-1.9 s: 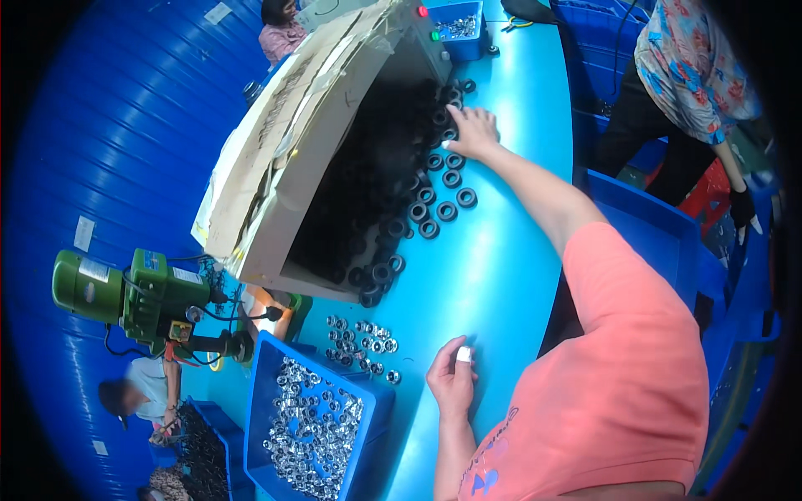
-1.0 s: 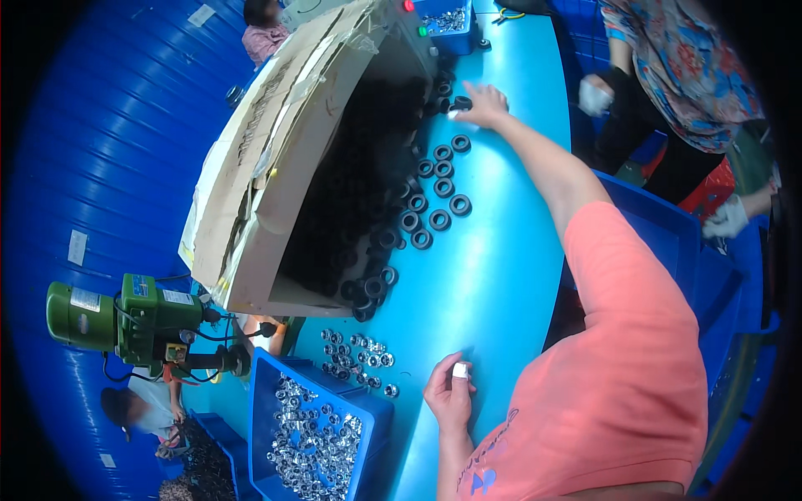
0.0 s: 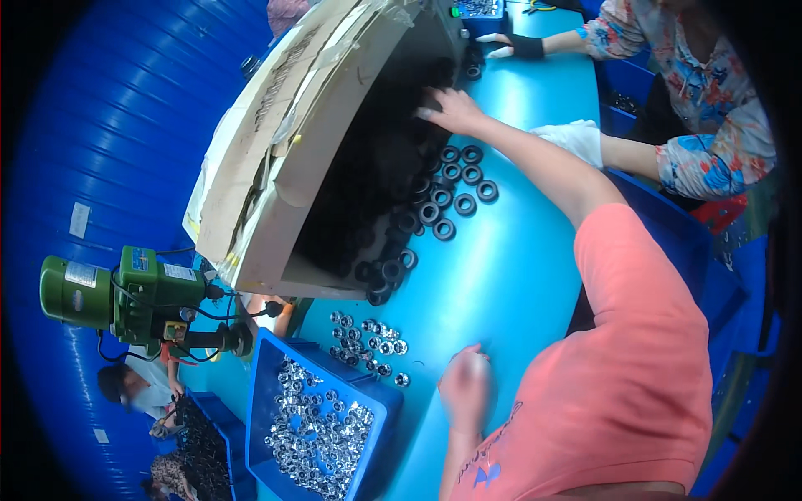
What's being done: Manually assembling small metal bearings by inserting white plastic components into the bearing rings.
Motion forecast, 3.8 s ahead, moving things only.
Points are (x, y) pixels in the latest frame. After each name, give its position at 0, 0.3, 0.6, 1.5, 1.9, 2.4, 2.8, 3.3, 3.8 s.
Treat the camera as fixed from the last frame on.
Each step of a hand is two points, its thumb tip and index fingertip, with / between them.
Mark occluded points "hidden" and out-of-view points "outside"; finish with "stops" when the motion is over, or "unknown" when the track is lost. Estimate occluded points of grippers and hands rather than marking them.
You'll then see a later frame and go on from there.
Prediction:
bunch of black rubber tires: (451, 188) (444, 216) (438, 218) (434, 224) (437, 206) (429, 202) (424, 182) (428, 174) (424, 168)
left hand: (479, 359)/(477, 348) (477, 354)/(474, 343) (477, 354)/(474, 342) (479, 356)/(477, 343) (462, 329)/(430, 307) (443, 245)/(391, 220) (431, 190)/(402, 183) (408, 210)/(377, 196) (442, 205)/(404, 179)
right hand: (419, 121)/(424, 93) (433, 216)/(419, 161) (426, 204)/(412, 162) (433, 186)/(411, 137) (473, 210)/(449, 153) (453, 198)/(420, 150) (434, 181)/(418, 156) (440, 107)/(439, 88) (442, 182)/(426, 134)

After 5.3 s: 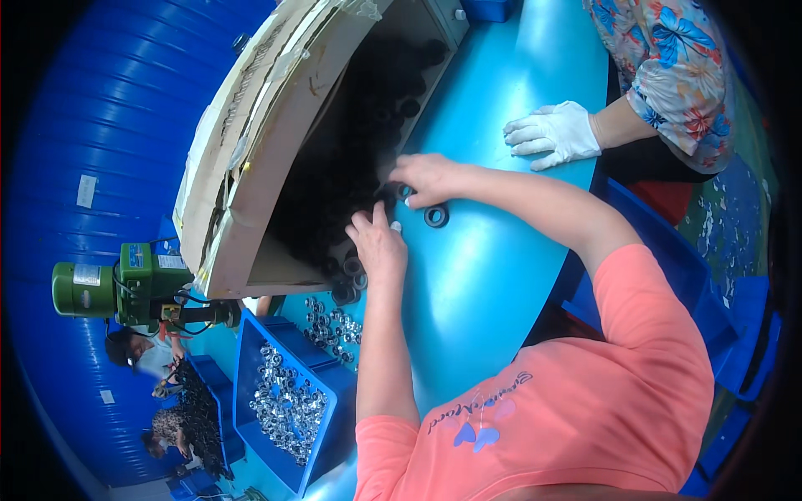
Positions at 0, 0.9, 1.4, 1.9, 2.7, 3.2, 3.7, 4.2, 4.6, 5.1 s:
black rubber tire: hidden hidden hidden hidden hidden hidden hidden (351, 289) (377, 271) (378, 289)
black rubber tire: hidden hidden hidden hidden (338, 301) (338, 301) (338, 301) (346, 291) (367, 270) (355, 290)
black rubber tire: (436, 215) (436, 215) (376, 140) hidden hidden hidden hidden hidden hidden hidden
handful of black rubber tires: (348, 276) (348, 276) (348, 276) (350, 285) (360, 258) hidden hidden hidden hidden hidden
left hand: (391, 233)/(377, 207) (362, 258)/(350, 238) (464, 315)/(462, 300) (465, 319)/(462, 303) (457, 317)/(458, 299) (456, 317)/(456, 301) (458, 317)/(458, 302) (459, 315)/(459, 303) (454, 313)/(453, 298) (454, 315)/(455, 298)
right hand: (412, 203)/(398, 181) (409, 184)/(397, 162) (375, 167)/(372, 147) (370, 295)/(336, 279) (369, 279)/(347, 262) (339, 183)/(331, 144) (353, 255)/(328, 242) (357, 305)/(347, 287) (381, 286)/(366, 267) (417, 180)/(413, 163)

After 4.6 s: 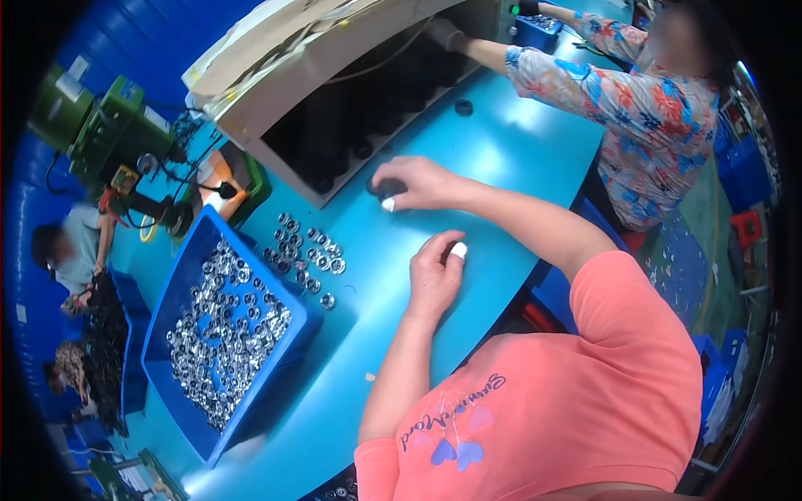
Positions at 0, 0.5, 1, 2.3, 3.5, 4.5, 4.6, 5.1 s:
black rubber tire: (464, 108) (453, 114) (465, 114) (412, 303) (342, 339) (355, 325) (355, 324) (342, 325)
black rubber tire: (392, 188) (382, 207) stops
black rubber tire: (377, 188) (352, 208) stops
left hand: (455, 253)/(459, 237) (454, 257)/(460, 238) (453, 258)/(459, 239) (425, 288)/(397, 265) (320, 325)/(343, 298) (379, 313)/(357, 314) (378, 313)/(358, 313) (336, 323)/(341, 313)
right hand: (388, 207)/(377, 185) (446, 130)/(447, 115) (451, 125)/(463, 114) (389, 272)/(385, 285) (366, 274)/(354, 283) (363, 296)/(364, 307) (363, 296)/(364, 307) (366, 275)/(347, 268)

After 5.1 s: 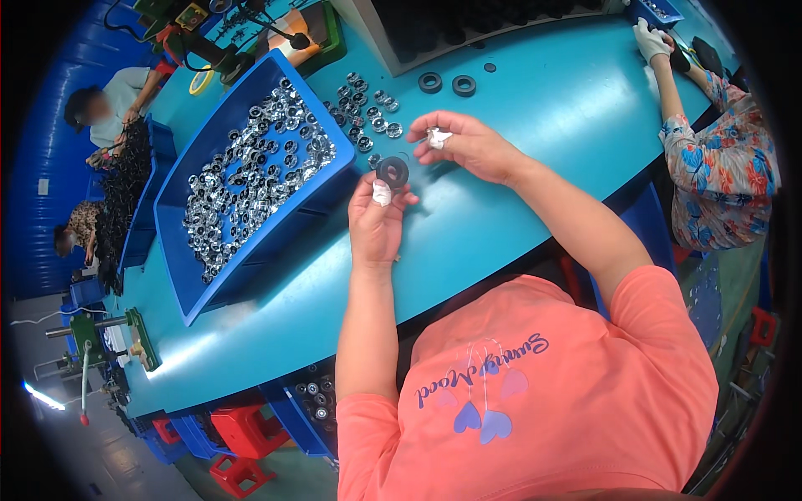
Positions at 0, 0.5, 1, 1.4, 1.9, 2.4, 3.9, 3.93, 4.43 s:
shiny silver hub: (432, 135) (413, 160) (414, 156) (414, 154) (409, 172) (399, 180) (401, 188) (401, 188) (409, 172)
left hand: (379, 183)/(387, 175) (381, 184)/(392, 176) (384, 186)/(394, 173) (383, 184)/(394, 171) (397, 178)/(400, 170) (396, 180)/(394, 166) (396, 180)/(391, 166) (396, 180)/(390, 164) (408, 183)/(395, 154)
right hand: (429, 141)/(410, 130) (420, 180)/(401, 152) (420, 171)/(411, 149) (422, 170)/(412, 149) (417, 182)/(408, 167) (414, 182)/(400, 168) (416, 189)/(403, 175) (415, 188)/(402, 175) (414, 173)/(405, 165)

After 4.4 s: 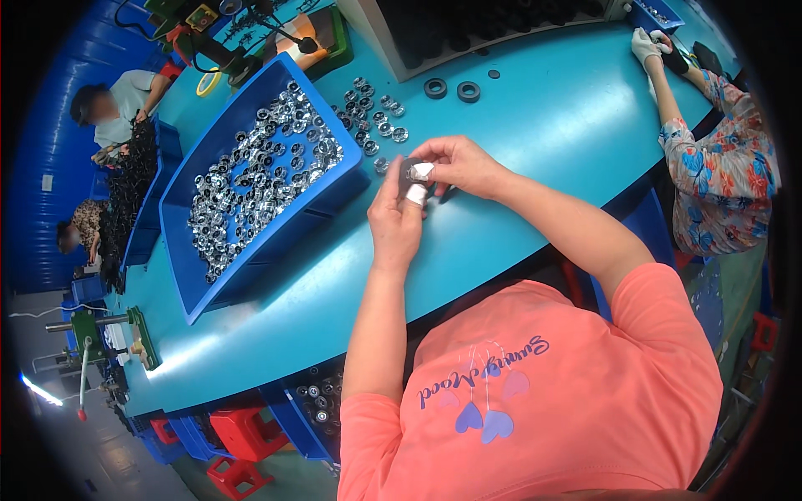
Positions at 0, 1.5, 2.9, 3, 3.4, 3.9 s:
black rubber tire: (411, 177) (415, 174) (414, 181) (410, 184) (408, 190) (309, 354)
left hand: (414, 187)/(401, 158) (426, 188)/(404, 159) (429, 190)/(402, 170) (427, 191)/(400, 173) (424, 193)/(401, 178) (339, 348)/(313, 336)
right hand: (419, 176)/(410, 169) (423, 162)/(411, 158) (420, 169)/(411, 174) (419, 167)/(411, 176) (416, 176)/(415, 187) (454, 124)/(453, 114)

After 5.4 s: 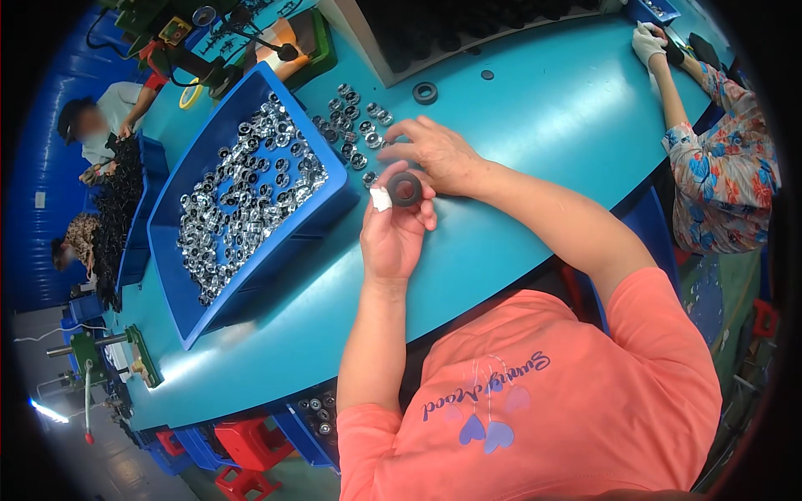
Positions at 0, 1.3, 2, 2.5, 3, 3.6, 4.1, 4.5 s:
black rubber tire: (403, 189) (414, 193) (400, 172) (400, 182) (386, 179) (390, 177) (395, 177) (398, 187)
shiny silver hub: hidden (409, 151) (407, 169) (409, 181) (430, 142) (407, 161) (406, 173) hidden
left hand: (380, 190)/(403, 164) (439, 206)/(415, 168) (398, 186)/(387, 168) (391, 190)/(395, 186) (368, 187)/(376, 176) (368, 187)/(376, 176) (385, 184)/(388, 172) (397, 180)/(388, 166)
right hand: (411, 174)/(386, 160) (411, 159)/(400, 149) (410, 181)/(414, 178) (413, 197)/(417, 191) (424, 140)/(398, 131) (415, 177)/(399, 157) (413, 184)/(402, 165) (409, 193)/(392, 176)

